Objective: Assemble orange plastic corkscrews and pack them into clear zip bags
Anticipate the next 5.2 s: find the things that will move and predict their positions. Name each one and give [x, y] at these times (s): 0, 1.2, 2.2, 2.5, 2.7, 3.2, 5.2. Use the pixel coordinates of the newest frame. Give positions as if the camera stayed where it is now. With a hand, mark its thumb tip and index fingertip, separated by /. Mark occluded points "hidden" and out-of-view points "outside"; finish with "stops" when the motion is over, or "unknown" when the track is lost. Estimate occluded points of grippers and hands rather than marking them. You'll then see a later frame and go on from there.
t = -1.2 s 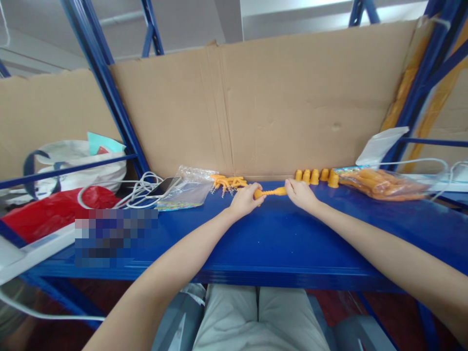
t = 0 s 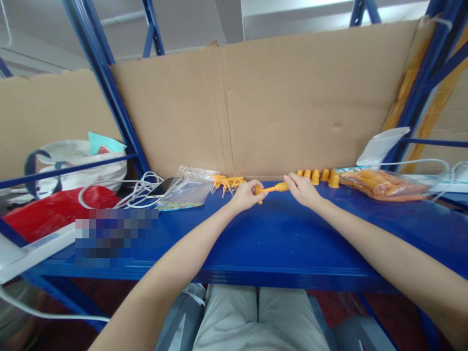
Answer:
orange T-handle corkscrew: [260, 191] [265, 193] [284, 182] stops
orange plastic corkscrew sleeve: [282, 187] [283, 193] [294, 187] stops
orange T-handle corkscrew: hidden hidden [243, 189] [245, 188] [247, 187] [253, 185] [253, 185]
left hand: [266, 193]/[262, 190] [265, 196]/[264, 190] [266, 185]/[268, 177] [253, 189]/[258, 181] [251, 187]/[260, 177] [238, 176]/[247, 166] [232, 191]/[230, 192]
right hand: [283, 177]/[288, 187] [282, 186]/[284, 197] [288, 188]/[297, 194] [291, 187]/[298, 184] [293, 189]/[297, 185] stops

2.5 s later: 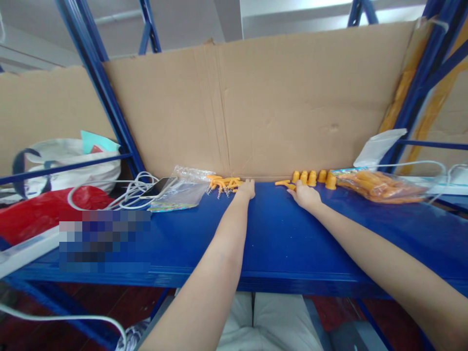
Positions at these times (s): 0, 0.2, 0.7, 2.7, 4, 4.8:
left hand: [251, 190]/[255, 182] [248, 188]/[257, 178] [235, 177]/[244, 167] [229, 192]/[227, 193] [250, 197]/[254, 198] [251, 197]/[254, 196]

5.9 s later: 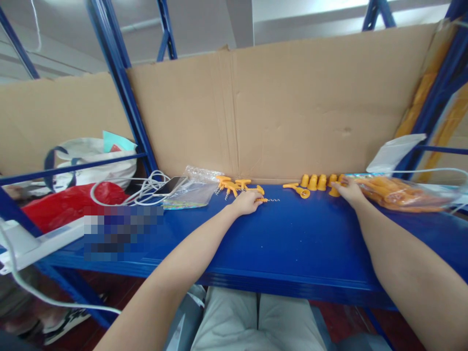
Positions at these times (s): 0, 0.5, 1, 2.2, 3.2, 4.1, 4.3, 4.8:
orange plastic corkscrew sleeve: [336, 189] hidden hidden [289, 193] [282, 195] stops

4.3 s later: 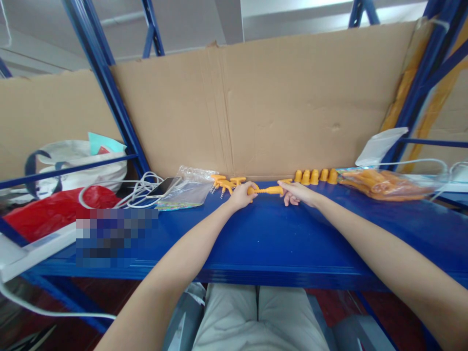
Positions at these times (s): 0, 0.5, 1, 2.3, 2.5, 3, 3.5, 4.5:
orange T-handle corkscrew: [253, 191] [253, 191] [253, 191] [254, 191] [254, 191] [254, 188] [286, 179] [278, 178]
orange plastic corkscrew sleeve: [275, 190] [275, 190] [275, 190] [276, 191] [276, 190] [274, 186] [296, 180] [289, 185]
right hand: [277, 180]/[279, 195] [278, 183]/[281, 196] [276, 191]/[276, 191] [278, 182]/[282, 197] [278, 182]/[282, 197] [276, 185]/[276, 185] [294, 183]/[290, 176] [292, 190]/[285, 180]

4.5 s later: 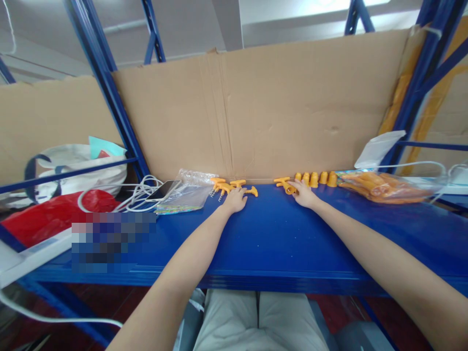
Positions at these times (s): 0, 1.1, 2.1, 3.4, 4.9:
orange T-handle corkscrew: [251, 191] [245, 179] [253, 202] [255, 200] [255, 204]
left hand: [246, 196]/[247, 189] [251, 183]/[250, 182] [254, 194]/[253, 186] [260, 201]/[262, 201] [256, 196]/[251, 193]

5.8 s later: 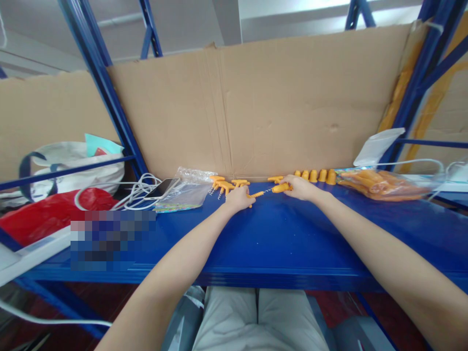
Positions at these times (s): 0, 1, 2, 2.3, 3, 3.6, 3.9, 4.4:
left hand: [252, 199]/[248, 195] [250, 194]/[253, 191] stops
right hand: [285, 190]/[277, 185] [278, 193]/[272, 183] [272, 182]/[277, 186] [276, 186]/[278, 187] [277, 190]/[277, 191] [275, 187]/[276, 193] [276, 180]/[279, 197] [276, 183]/[276, 194]

